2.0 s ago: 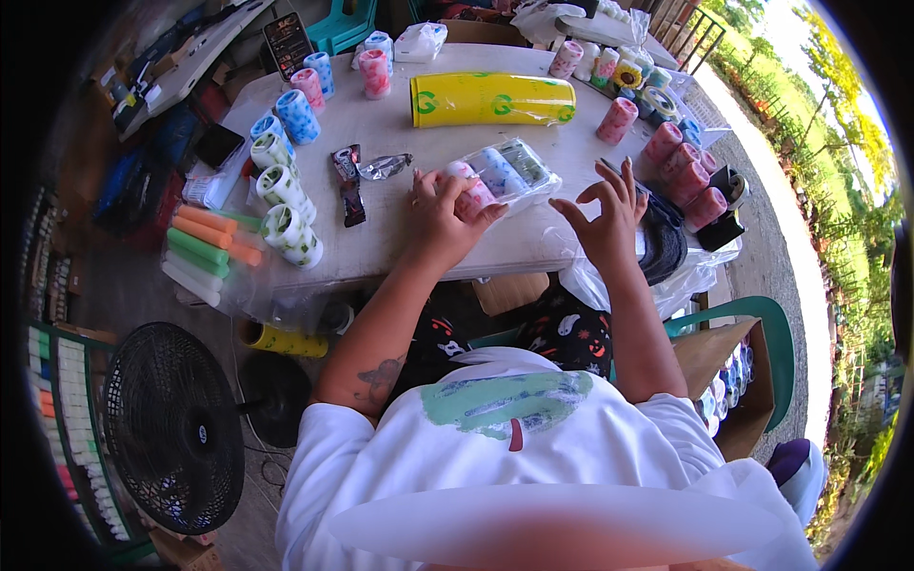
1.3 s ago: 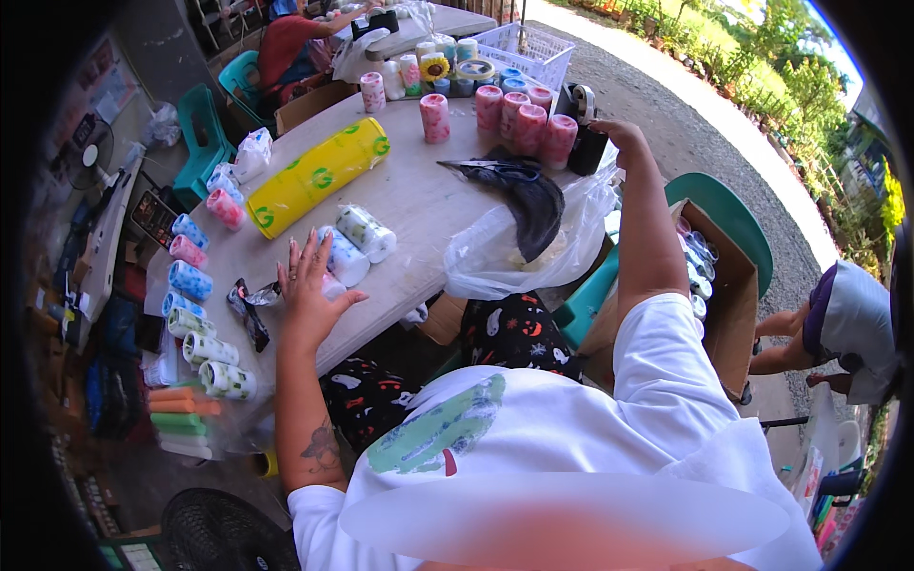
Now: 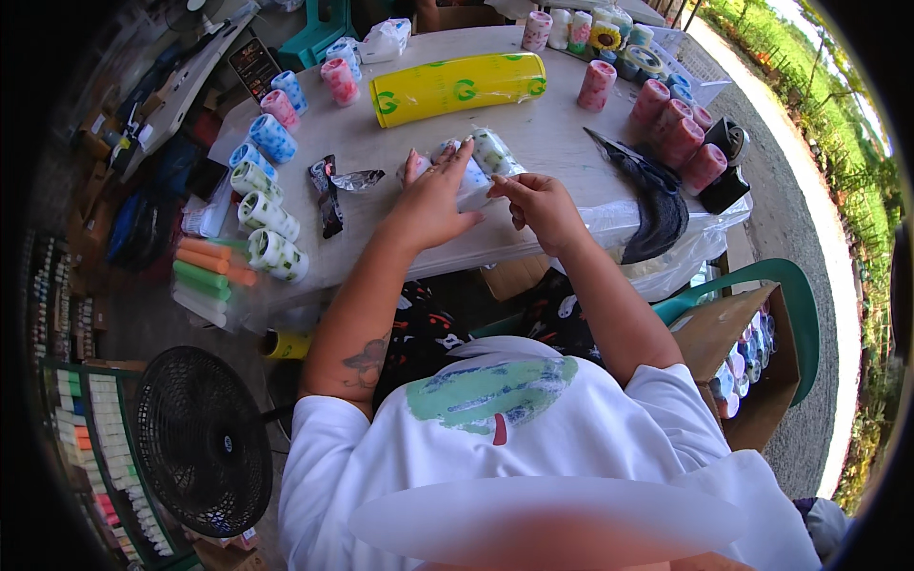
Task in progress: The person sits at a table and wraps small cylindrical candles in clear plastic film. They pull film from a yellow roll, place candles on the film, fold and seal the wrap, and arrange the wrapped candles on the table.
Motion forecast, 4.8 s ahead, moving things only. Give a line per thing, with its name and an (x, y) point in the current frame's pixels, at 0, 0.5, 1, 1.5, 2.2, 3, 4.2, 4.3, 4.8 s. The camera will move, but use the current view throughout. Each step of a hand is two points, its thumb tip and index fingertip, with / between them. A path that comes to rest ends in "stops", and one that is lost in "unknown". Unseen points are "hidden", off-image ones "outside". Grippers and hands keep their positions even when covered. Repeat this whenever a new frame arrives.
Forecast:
three patterned candles in clear plastic film: (467, 170) (466, 168) (461, 178) (456, 172) (472, 193) (467, 195) (465, 198) (464, 195) (464, 186)
left hand: (477, 217)/(465, 141) (473, 213)/(467, 141) (471, 215)/(460, 140) (429, 204)/(382, 161) (456, 194)/(456, 144) (429, 156)/(423, 151) (423, 171)/(420, 152) (423, 170)/(419, 152) (425, 159)/(417, 145)
right hand: (496, 178)/(488, 194) (489, 195)/(515, 209) (489, 190)/(490, 146) (488, 183)/(503, 143) (532, 157)/(533, 118) (490, 185)/(492, 152) (487, 164)/(486, 153) (503, 134)/(505, 129) (535, 136)/(536, 135)

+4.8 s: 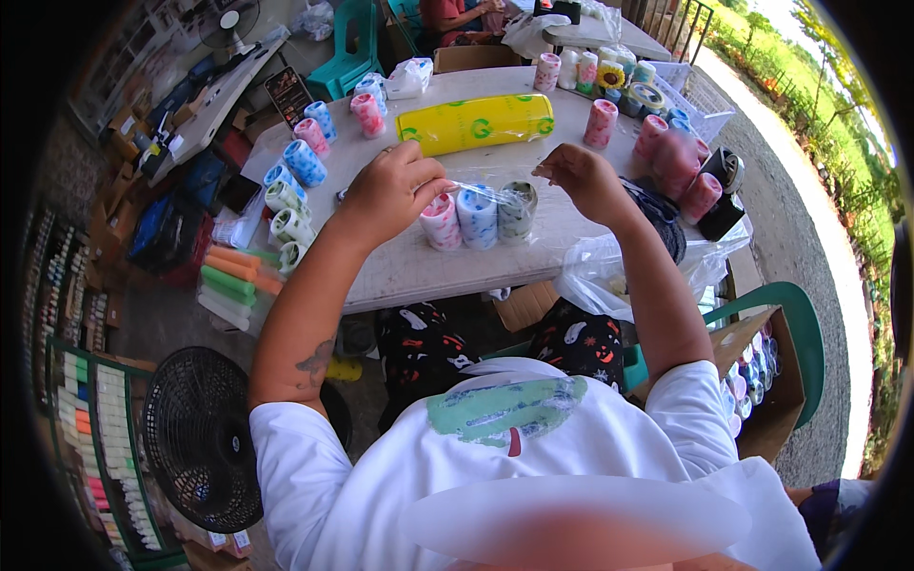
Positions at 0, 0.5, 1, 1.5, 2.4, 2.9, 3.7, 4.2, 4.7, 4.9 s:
three patterned candles in clear plastic film: (477, 216) (493, 221) (500, 223) (496, 222) stops
left hand: (443, 189)/(436, 177) (515, 224)/(520, 163) (518, 219)/(525, 177) (525, 180)/(523, 172) (425, 187)/(433, 175) (434, 195)/(429, 185) (451, 201)/(449, 188) (436, 195)/(435, 184) (441, 205)/(425, 204) (446, 221)/(422, 206)
right hand: (542, 171)/(543, 171) (546, 175)/(545, 173) (544, 196)/(545, 195) (535, 208)/(541, 185) (524, 193)/(517, 185) (524, 194)/(519, 187) (523, 193)/(518, 188) (526, 195)/(519, 186) (533, 198)/(520, 187) (534, 193)/(532, 182)

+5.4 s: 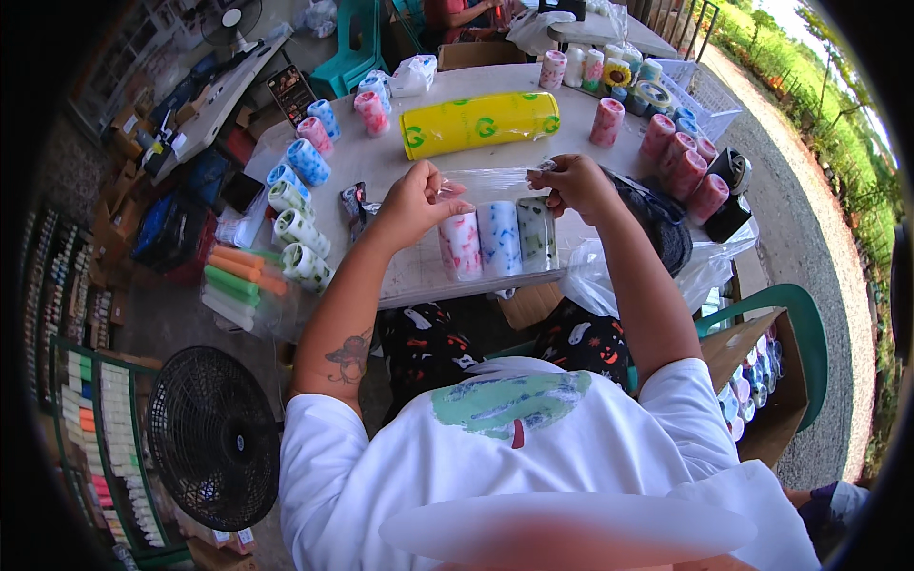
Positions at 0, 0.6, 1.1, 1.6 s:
three patterned candles in clear plastic film: (498, 234) (495, 236) (497, 241) (498, 262)
left hand: (464, 209)/(431, 192) (454, 208)/(439, 203) (448, 234)/(440, 229) (444, 263)/(441, 253)
right hand: (531, 175)/(534, 182) (544, 196)/(538, 191) (554, 218)/(547, 212) (568, 251)/(551, 239)

